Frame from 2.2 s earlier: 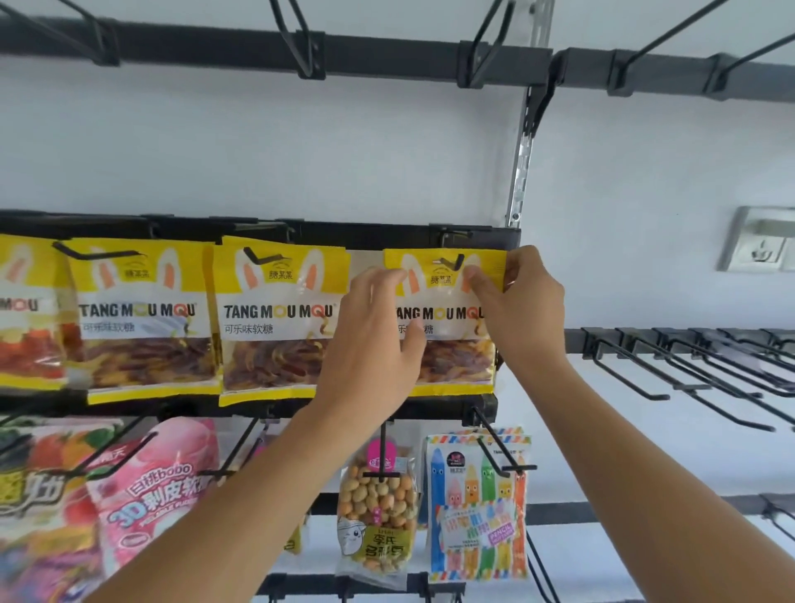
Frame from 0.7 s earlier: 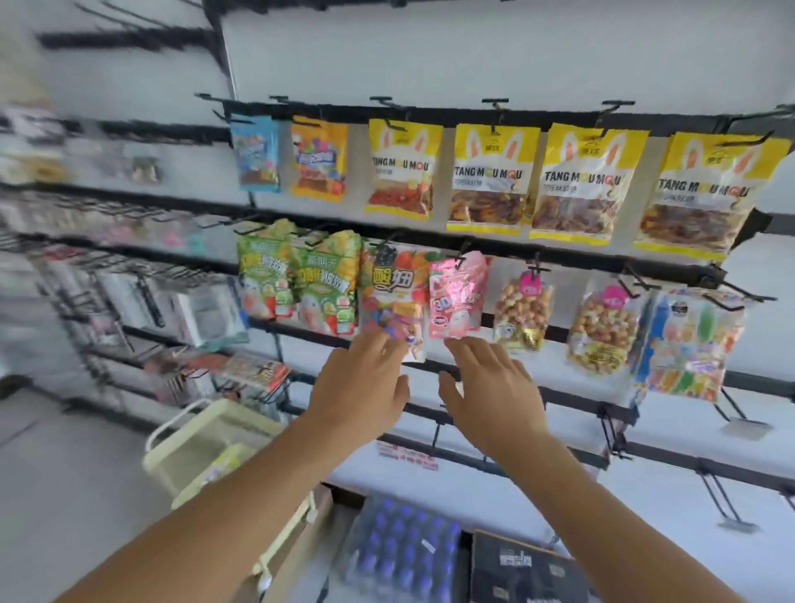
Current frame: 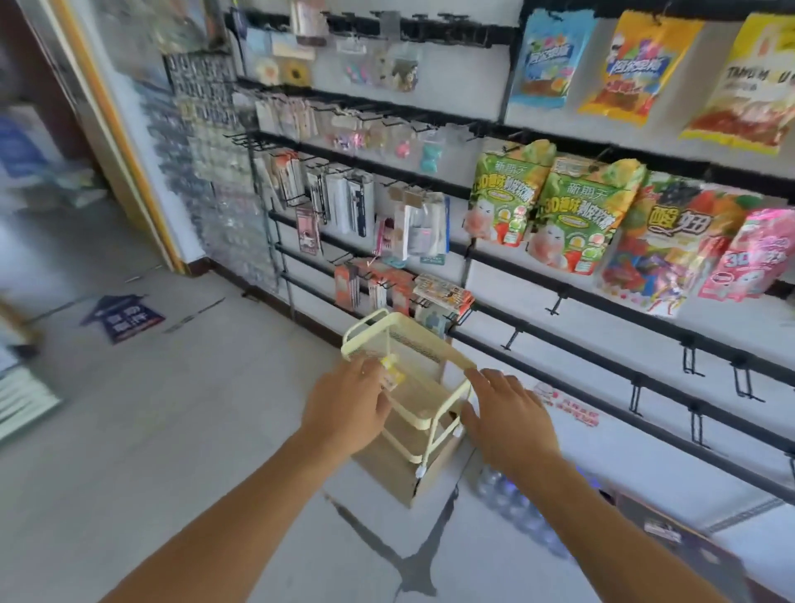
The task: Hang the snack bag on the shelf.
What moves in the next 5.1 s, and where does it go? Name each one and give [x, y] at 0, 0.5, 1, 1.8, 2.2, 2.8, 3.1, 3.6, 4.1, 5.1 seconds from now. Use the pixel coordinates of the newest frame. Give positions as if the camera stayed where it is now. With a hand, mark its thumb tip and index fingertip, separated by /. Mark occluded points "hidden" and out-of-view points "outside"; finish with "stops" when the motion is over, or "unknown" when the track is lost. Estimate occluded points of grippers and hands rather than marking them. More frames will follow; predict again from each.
yellow Tang Mou Mou cola gummy bag: [390, 372] [390, 372] [390, 372] [390, 372] [390, 372] [390, 372] [390, 372] [383, 385] stops
left hand: [384, 386]/[380, 367] [309, 370]/[311, 360] [312, 338]/[315, 334] [306, 377]/[312, 377] [306, 419]/[313, 417] [332, 410]/[337, 404] [331, 404]/[336, 398] [333, 401]/[339, 394] stops
right hand: [464, 396]/[465, 362] [353, 383]/[360, 361] [341, 352]/[350, 338] [307, 399]/[324, 396] [311, 447]/[326, 441] [349, 420]/[361, 411] [355, 398]/[369, 386] [351, 396]/[370, 379] [358, 394]/[369, 391] [371, 394]/[371, 389]

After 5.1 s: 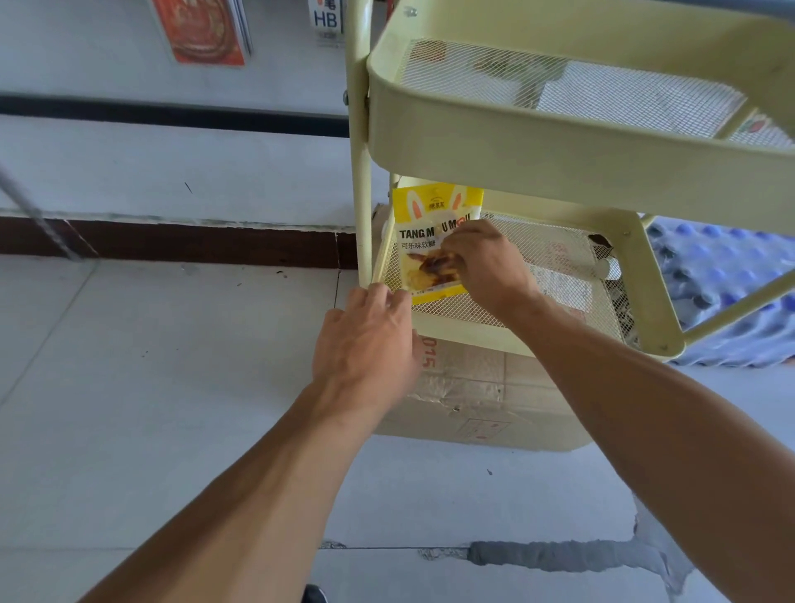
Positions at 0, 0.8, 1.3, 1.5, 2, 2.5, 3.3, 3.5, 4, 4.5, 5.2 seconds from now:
yellow Tang Mou Mou cola gummy bag: [436, 241] [514, 266] [491, 334] [493, 382] outside hidden hidden hidden hidden hidden hidden
left hand: [412, 317]/[403, 289] [480, 321]/[450, 293] [483, 350]/[494, 335] [482, 387]/[492, 371] outside unknown
right hand: [457, 254]/[444, 245] [577, 288]/[558, 266] [556, 363]/[562, 331] [537, 392]/[578, 349] outside unknown

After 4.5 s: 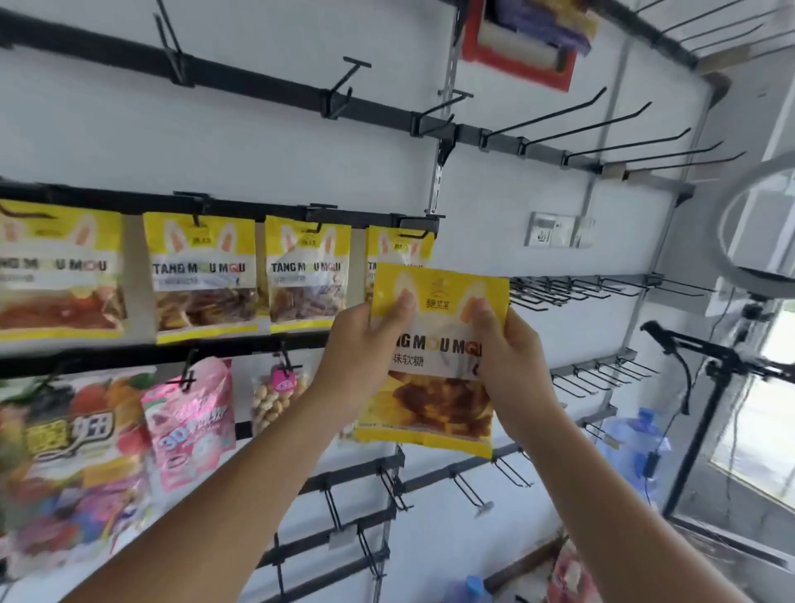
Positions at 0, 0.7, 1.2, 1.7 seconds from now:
yellow Tang Mou Mou cola gummy bag: [432, 359] [429, 284] [426, 277] [404, 269]
left hand: [413, 286]/[421, 316] [413, 233]/[405, 264] [405, 233]/[409, 255] [388, 251]/[376, 242]
right hand: [478, 298]/[458, 318] [456, 236]/[451, 262] [446, 230]/[441, 260] [423, 243]/[432, 253]

